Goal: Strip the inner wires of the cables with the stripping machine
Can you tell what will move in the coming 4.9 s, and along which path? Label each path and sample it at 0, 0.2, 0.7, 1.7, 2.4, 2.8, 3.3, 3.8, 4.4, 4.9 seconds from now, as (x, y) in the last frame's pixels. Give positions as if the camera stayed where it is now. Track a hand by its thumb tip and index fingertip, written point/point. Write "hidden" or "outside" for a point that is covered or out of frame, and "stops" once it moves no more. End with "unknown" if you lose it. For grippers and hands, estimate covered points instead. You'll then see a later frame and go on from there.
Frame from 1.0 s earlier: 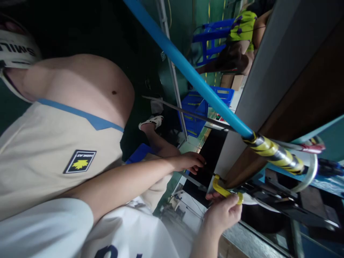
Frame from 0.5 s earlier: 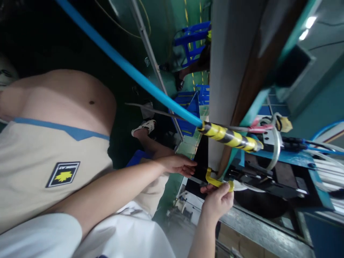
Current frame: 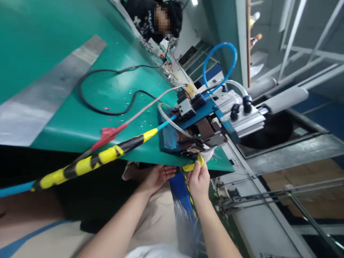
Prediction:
yellow C-clamp: (195, 165) (193, 164) (194, 165) (194, 166) (192, 165) (191, 163) (189, 158) (186, 155) stops
left hand: (169, 161)/(171, 166) (171, 161)/(170, 163) (170, 160)/(168, 162) (169, 163)/(170, 164) (172, 164)/(171, 164) (172, 159)/(172, 164) (172, 165)/(172, 162) (172, 158)/(171, 161) (175, 159)/(175, 159) (169, 157)/(170, 158)

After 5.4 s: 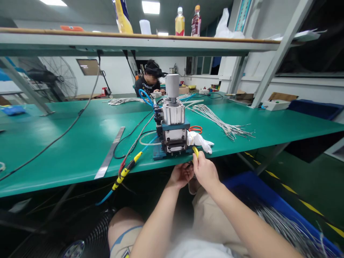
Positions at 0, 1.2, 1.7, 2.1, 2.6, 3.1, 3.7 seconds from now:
left hand: (184, 159)/(188, 161) (188, 160)/(191, 161) (191, 154)/(195, 153) unknown
right hand: (194, 155)/(196, 159) (194, 156)/(195, 149) (196, 151)/(191, 147) stops

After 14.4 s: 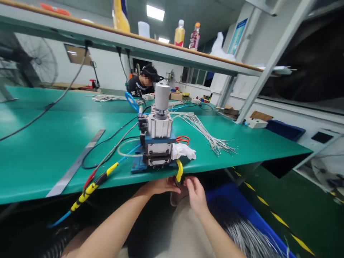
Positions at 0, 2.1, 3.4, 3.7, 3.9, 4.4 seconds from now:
right hand: (188, 179)/(186, 179) (184, 159)/(179, 158) (182, 157)/(178, 157) (181, 156)/(177, 157) (185, 155)/(180, 156) (184, 155)/(179, 157)

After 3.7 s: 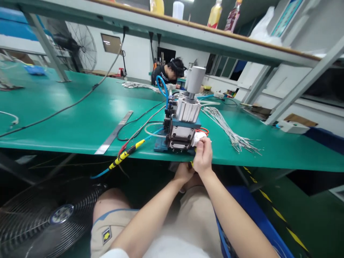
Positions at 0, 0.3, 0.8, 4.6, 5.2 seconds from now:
left hand: (197, 163)/(196, 165) (194, 164)/(197, 166) (184, 160)/(187, 164) (194, 155)/(197, 158) (194, 152)/(197, 154)

